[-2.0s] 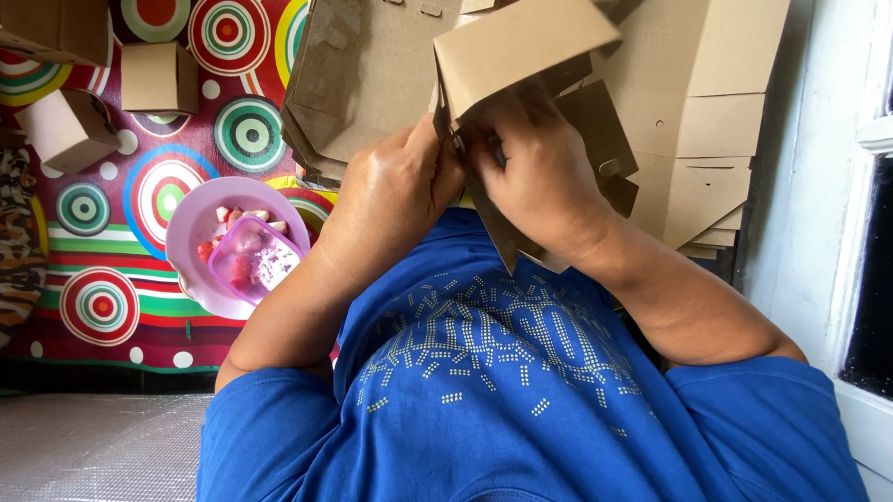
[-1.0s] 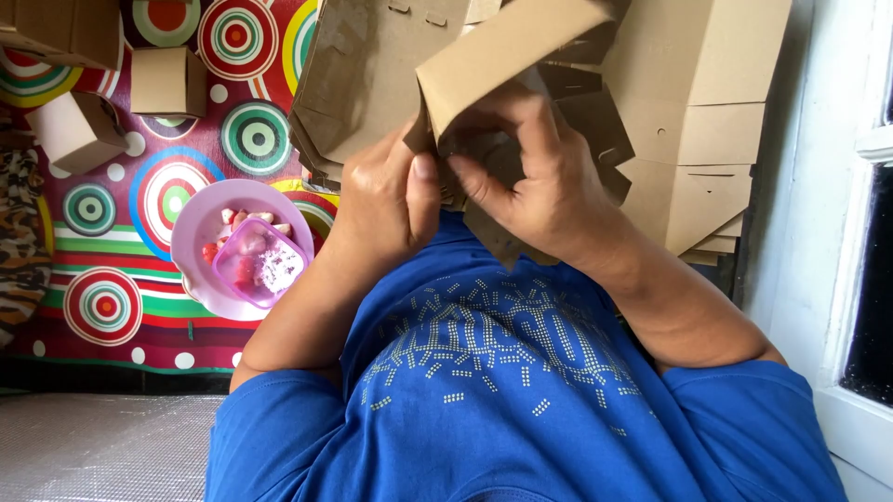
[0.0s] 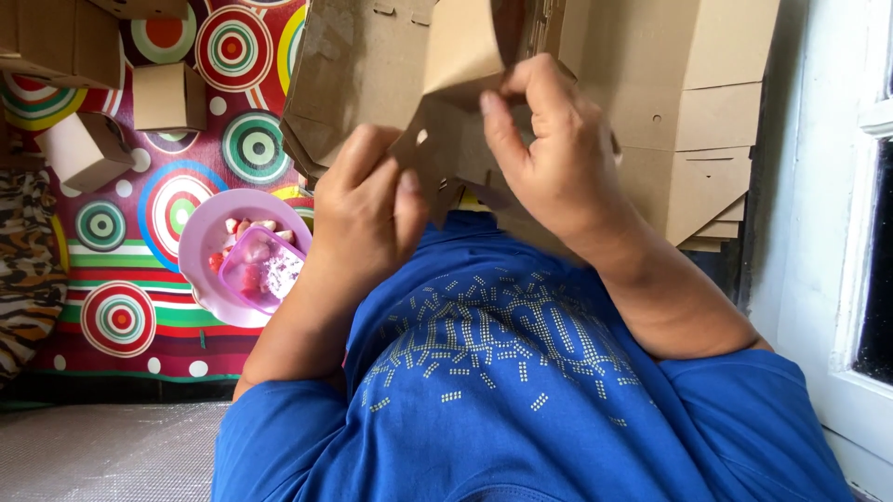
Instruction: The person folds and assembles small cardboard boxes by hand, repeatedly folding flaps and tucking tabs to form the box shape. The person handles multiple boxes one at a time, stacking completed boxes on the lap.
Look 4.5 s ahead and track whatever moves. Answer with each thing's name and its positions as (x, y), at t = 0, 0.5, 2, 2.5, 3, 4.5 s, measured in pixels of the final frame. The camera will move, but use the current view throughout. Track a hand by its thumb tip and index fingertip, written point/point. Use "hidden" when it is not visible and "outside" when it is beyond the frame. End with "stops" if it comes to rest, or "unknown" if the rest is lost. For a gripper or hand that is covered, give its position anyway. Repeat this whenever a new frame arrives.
brown cardboard box: (474, 112) (468, 141) (393, 54) (391, 59) (371, 61) outside
brown cardboard box: (169, 96) (169, 96) (169, 96) (169, 96) (169, 96) outside
left hand: (414, 170)/(414, 170) (312, 161)/(332, 93) (381, 148)/(355, 69) (417, 178)/(405, 105) (425, 193)/(444, 147) outside
right hand: (487, 101)/(501, 116) (397, 246)/(405, 202) (339, 30)/outside unknown

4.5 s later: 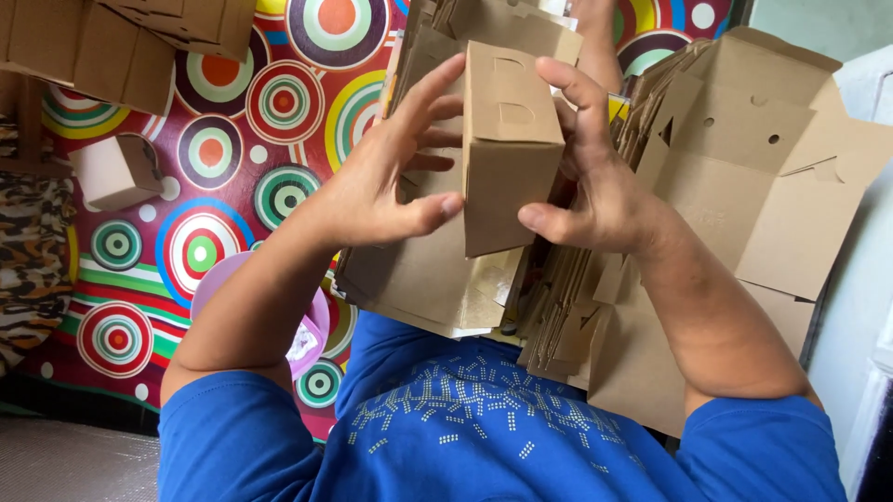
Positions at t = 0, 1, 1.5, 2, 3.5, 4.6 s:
brown cardboard box: (509, 146) (559, 156) (556, 152) (561, 154) (540, 133) (484, 128)
left hand: (462, 198)/(458, 56) (543, 253)/(527, 79) (530, 238)/(528, 73) (535, 236)/(536, 69) (447, 165)/(434, 184) (448, 197)/(448, 211)
right hand: (527, 212)/(546, 66) (606, 162)/(549, 128) (599, 155)/(538, 147) (591, 162)/(535, 152) (533, 181)/(502, 196) (526, 169)/(532, 163)

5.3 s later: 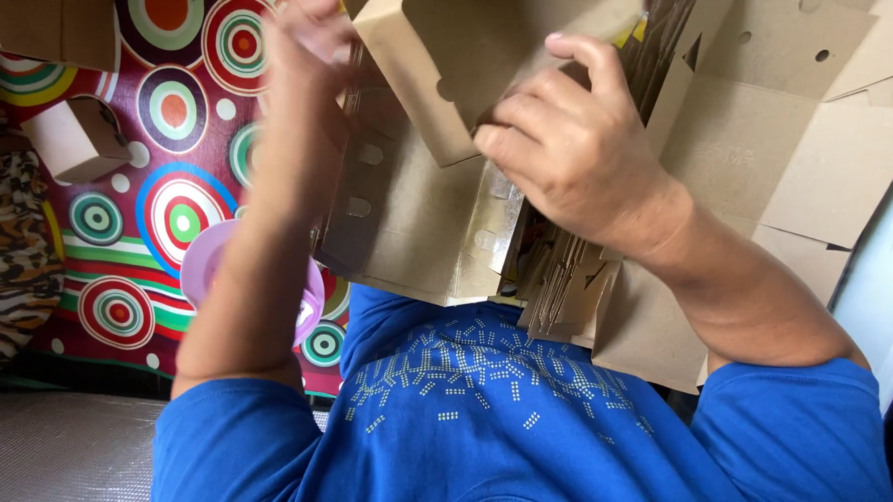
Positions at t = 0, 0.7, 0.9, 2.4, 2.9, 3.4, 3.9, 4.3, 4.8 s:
brown cardboard box: (474, 63) (582, 102) (581, 100) (531, 81) (457, 90) (526, 131) (581, 194) (585, 221) (607, 239)
left hand: (317, 21)/(345, 14) (430, 171)/(401, 94) (434, 172)/(420, 173) (442, 157)/(431, 178) (379, 180)/(394, 196) (504, 369)/(510, 325) (472, 190)/(477, 33) (495, 155)/(474, 28) (511, 189)/(501, 147)
right hand: (489, 116)/(491, 135) (461, 172)/(460, 148) (456, 170)/(473, 146) (461, 129)/(490, 146) (591, 43)/outside (634, 26)/outside (621, 46)/outside (594, 79)/(725, 51) (515, 178)/(540, 116)

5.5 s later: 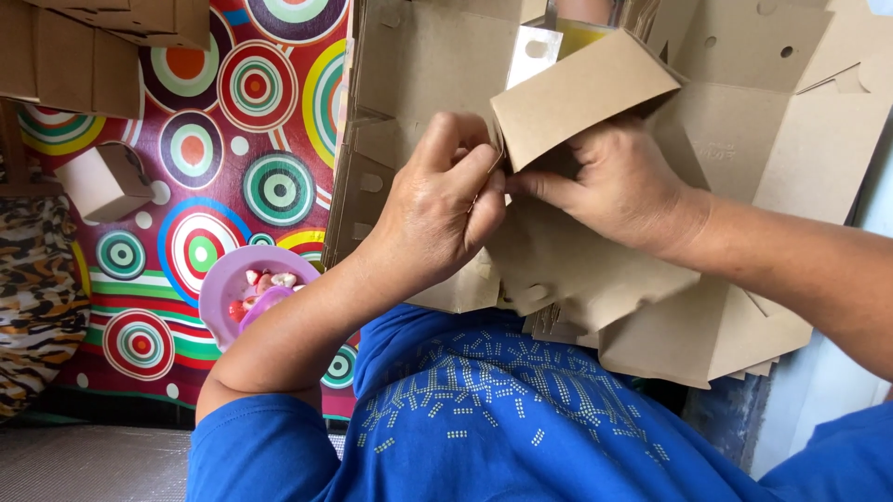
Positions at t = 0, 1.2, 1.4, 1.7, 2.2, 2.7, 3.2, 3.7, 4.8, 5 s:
brown cardboard box: (586, 174) (582, 126) (586, 121) (583, 120) (542, 163) (536, 188) (542, 173) (563, 118) (539, 119) (533, 124)
left hand: (497, 171)/(492, 174) (481, 162)/(468, 183) (477, 158)/(467, 181) (467, 160)/(458, 181) (453, 161)/(452, 177) (466, 166)/(447, 173) (467, 170)/(466, 164) (481, 205)/(471, 198) (414, 146)/(423, 148) (442, 164)/(450, 188)
right hand: (513, 181)/(523, 158) (507, 146)/(541, 147) (508, 130)/(545, 147) (515, 111)/(531, 118) (475, 196)/(495, 171) (484, 170)/(489, 145) (492, 154)/(508, 155) (527, 100)/(503, 39) (523, 216)/(498, 183) (449, 163)/(453, 137)

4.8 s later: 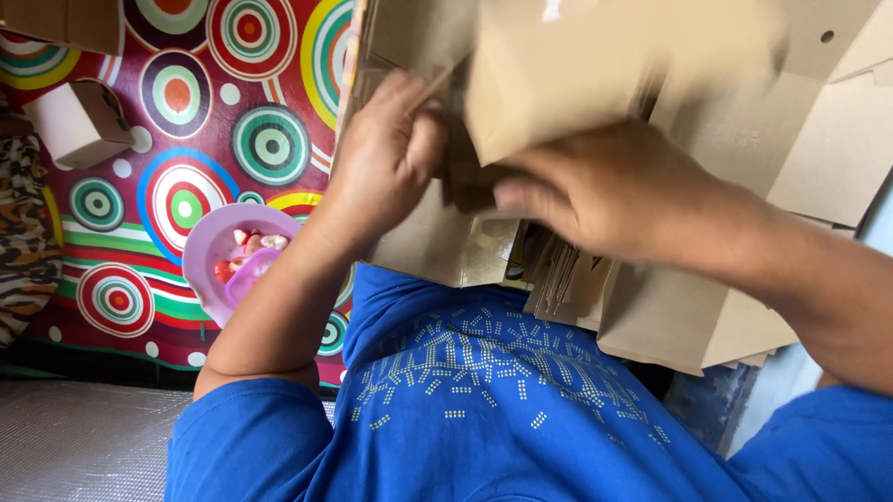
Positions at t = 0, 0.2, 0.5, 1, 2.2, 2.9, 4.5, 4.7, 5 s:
brown cardboard box: (572, 84) (562, 91) (568, 85) (564, 95) (512, 106) (492, 107) (487, 115) (504, 104) (498, 102)
left hand: (433, 105)/(442, 108) (464, 127)/(469, 155) (473, 137)/(465, 160) (461, 151)/(449, 181) (457, 171)/(445, 178) (470, 190)/(459, 218) (389, 238)/(389, 179) unknown
right hand: (544, 190)/(518, 153) (466, 127)/(471, 100) (484, 128)/(488, 113) (508, 123)/(516, 135) (470, 208)/(497, 203) (486, 185)/(503, 194) (421, 56)/outside (422, 45)/outside (428, 54)/outside

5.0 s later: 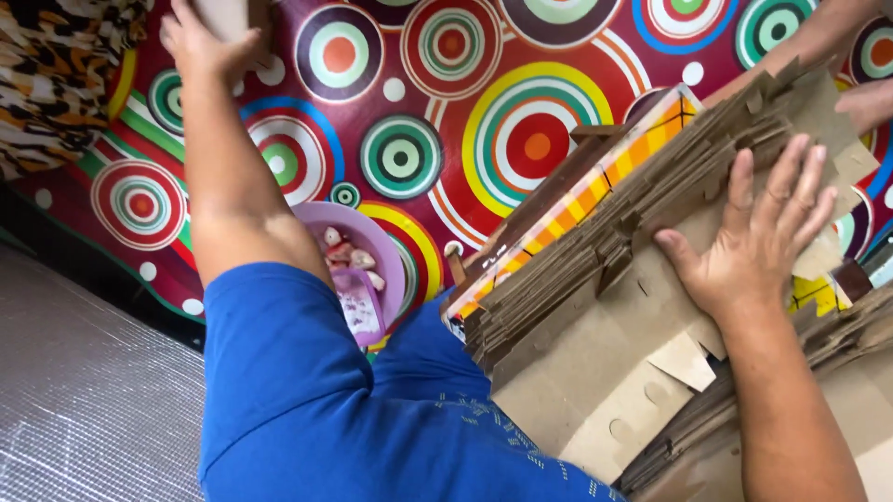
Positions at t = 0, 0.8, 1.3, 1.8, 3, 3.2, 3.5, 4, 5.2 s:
brown cardboard box: (663, 286) (789, 359) stops
brown cardboard box: (230, 21) outside outside outside outside outside (850, 492) outside outside
left hand: (258, 33)/outside (651, 404)/(695, 237) (746, 363)/(734, 388) (757, 371)/(735, 419) outside/(756, 370) (708, 467)/(743, 340) (683, 415)/(729, 327) (764, 498)/(767, 373) (695, 404)/(672, 417)
right hand: (659, 238)/(743, 155) (729, 421)/(810, 313) (718, 441)/(783, 456) (664, 473)/(721, 460) outside outside outside (778, 491)/(863, 480) (845, 494)/(732, 421)

